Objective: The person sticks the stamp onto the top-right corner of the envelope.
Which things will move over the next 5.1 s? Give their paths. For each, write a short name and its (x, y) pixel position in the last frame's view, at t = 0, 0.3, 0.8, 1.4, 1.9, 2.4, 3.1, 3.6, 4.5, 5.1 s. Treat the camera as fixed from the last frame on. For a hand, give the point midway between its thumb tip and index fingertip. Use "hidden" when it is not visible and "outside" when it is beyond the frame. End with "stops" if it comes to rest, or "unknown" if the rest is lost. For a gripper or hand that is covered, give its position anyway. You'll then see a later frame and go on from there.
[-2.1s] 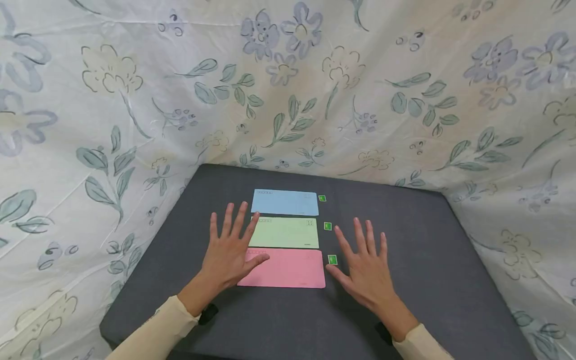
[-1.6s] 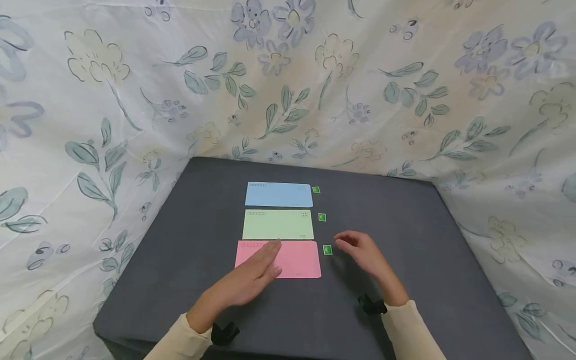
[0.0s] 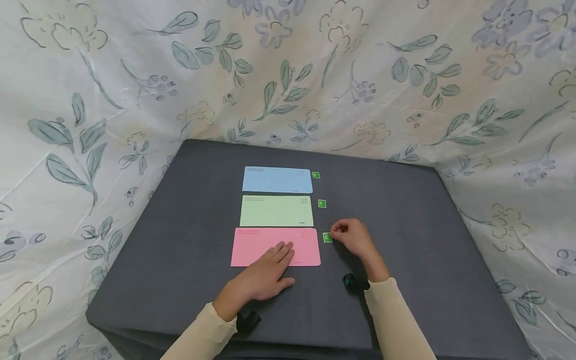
green postage stamp: (328, 238) (329, 237) (330, 237) (330, 237) (330, 237) (327, 236) (322, 236) (318, 233) (310, 232) (305, 232)
right hand: (333, 234) (337, 234) (336, 233) (335, 233) (335, 232) (333, 231) (328, 230) (324, 228) (316, 226) (310, 226)

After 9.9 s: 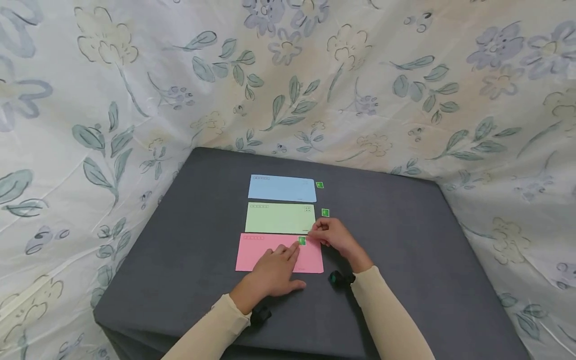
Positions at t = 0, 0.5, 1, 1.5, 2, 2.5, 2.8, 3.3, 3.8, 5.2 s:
left hand: (304, 269) (303, 244) (301, 225) stops
right hand: (312, 235) (313, 236) (314, 236) (314, 236) (313, 235) (318, 227) (333, 211) stops

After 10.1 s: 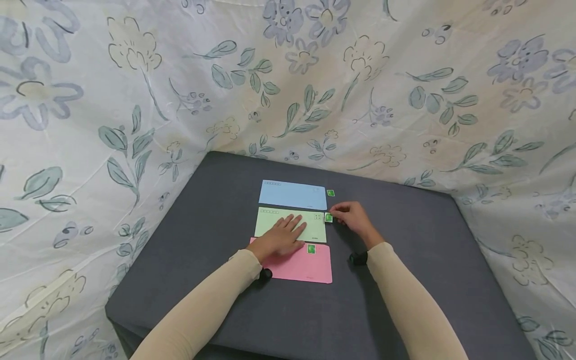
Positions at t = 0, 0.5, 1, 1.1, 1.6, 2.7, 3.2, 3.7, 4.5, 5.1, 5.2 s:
green postage stamp: (328, 217) (323, 217) (319, 216) (320, 216) (317, 216) (312, 215) stops
right hand: (333, 212) (328, 211) (325, 210) (324, 210) (321, 210) (317, 210) (316, 210) (316, 210) stops

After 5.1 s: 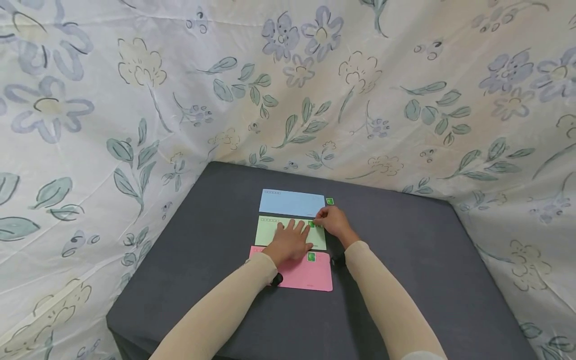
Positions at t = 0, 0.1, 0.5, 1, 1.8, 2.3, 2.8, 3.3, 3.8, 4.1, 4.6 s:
left hand: (313, 237) (313, 237) (313, 236) (311, 235) (309, 213) stops
right hand: (317, 221) (317, 221) (317, 221) (324, 216) (327, 213) (327, 214) (327, 212) (333, 208) (339, 201) (337, 200) (333, 200)

